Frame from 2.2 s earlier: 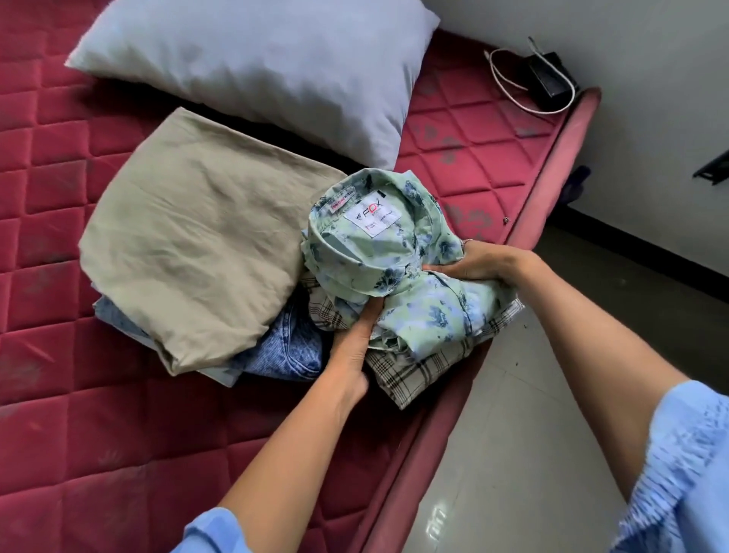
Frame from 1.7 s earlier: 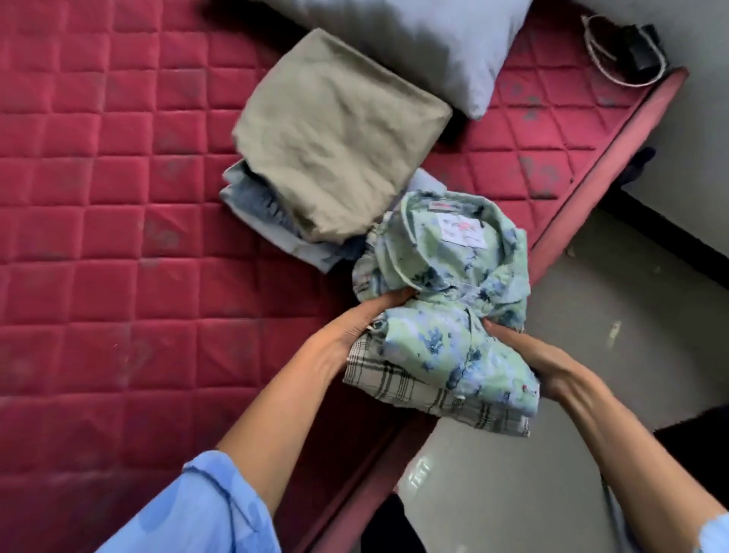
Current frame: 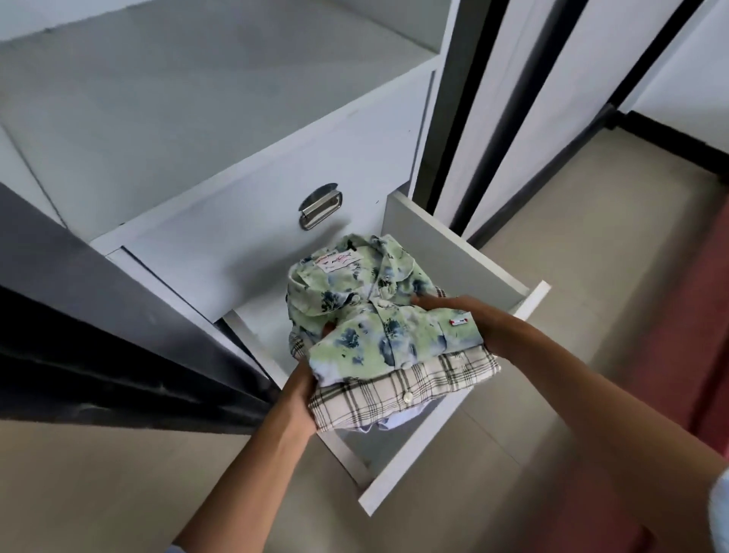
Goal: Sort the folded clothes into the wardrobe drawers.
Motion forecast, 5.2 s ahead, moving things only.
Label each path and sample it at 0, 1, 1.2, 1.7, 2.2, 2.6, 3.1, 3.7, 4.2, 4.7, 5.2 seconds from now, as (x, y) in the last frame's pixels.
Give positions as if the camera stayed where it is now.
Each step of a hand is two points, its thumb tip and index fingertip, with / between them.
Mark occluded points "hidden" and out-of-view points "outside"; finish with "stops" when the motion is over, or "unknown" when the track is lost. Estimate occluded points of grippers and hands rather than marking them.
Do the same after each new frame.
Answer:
stack of folded shirts, green floral on top: (382, 331) (369, 343) (369, 343) (369, 343) hidden hidden hidden hidden hidden hidden hidden
white drawer with metal handle: (439, 382) (439, 382) (441, 364) (361, 304) (328, 282) (327, 265) (326, 275) stops
white drawer with metal handle: hidden hidden hidden hidden hidden (358, 249) (358, 249) (358, 249) (352, 303) (357, 308) (391, 332)
left hand: (320, 360)/(334, 360) (460, 468)/(449, 404) (409, 472)/(441, 400) (321, 349)/(351, 299) (286, 302)/(279, 251) (262, 273)/(297, 242) (289, 324)/(312, 270) (297, 344)/(310, 302) (302, 348)/(312, 307) (321, 371)/(313, 333) (396, 409)/(374, 405)
right hand: (414, 309)/(414, 321) (454, 425)/(444, 378) (447, 403)/(439, 363) (356, 308)/(371, 264) (326, 293)/(327, 282) (313, 281)/(304, 271) (379, 335)/(371, 328) (354, 338)/(339, 314) (331, 332)/(334, 320) (352, 340)/(349, 342) (424, 410)/(410, 395)

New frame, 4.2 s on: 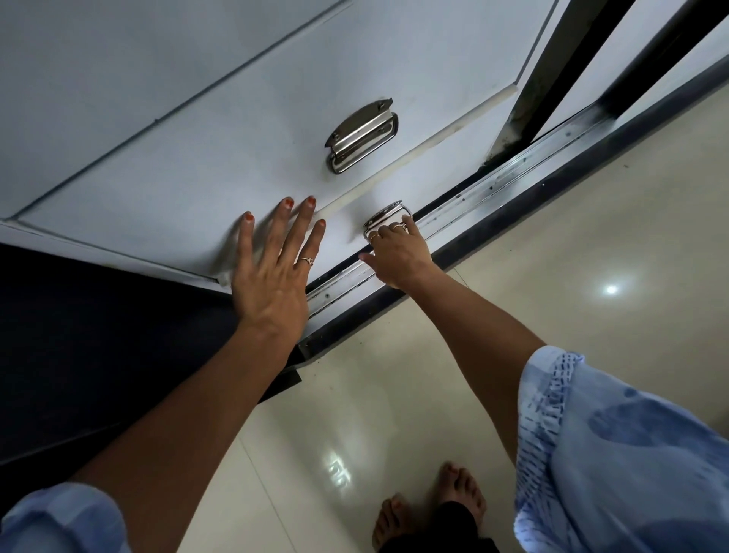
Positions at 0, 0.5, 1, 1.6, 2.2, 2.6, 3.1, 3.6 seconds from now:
white drawer with metal handle: (387, 212) (403, 225) (476, 296) (480, 322) stops
left hand: (300, 278)/(319, 208) (328, 322)/(320, 255) (449, 427)/(410, 397) (678, 542)/(638, 462) outside unknown
right hand: (362, 252)/(370, 232) (394, 270)/(389, 271) (496, 413)/(475, 376) (684, 538)/(650, 484) outside unknown

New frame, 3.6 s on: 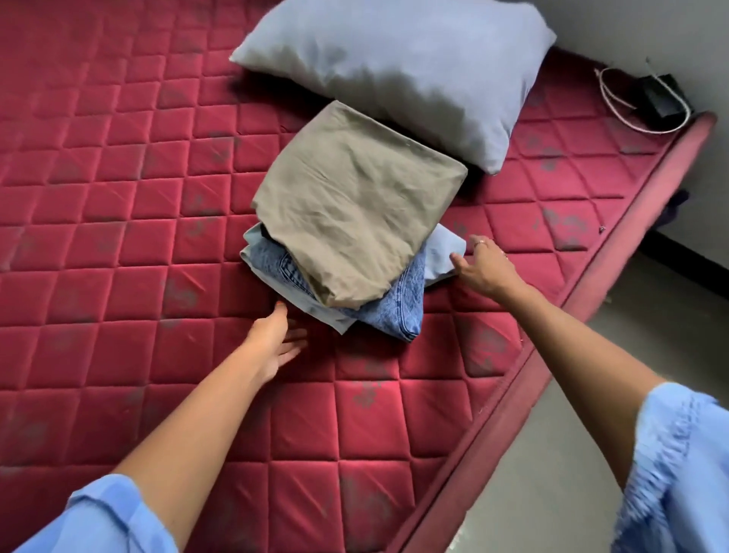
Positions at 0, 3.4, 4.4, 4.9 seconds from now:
stack of folded trousers, khaki on top: (355, 217) outside outside outside
left hand: (284, 301)/(300, 321) outside outside unknown
right hand: (451, 255)/(466, 243) outside unknown

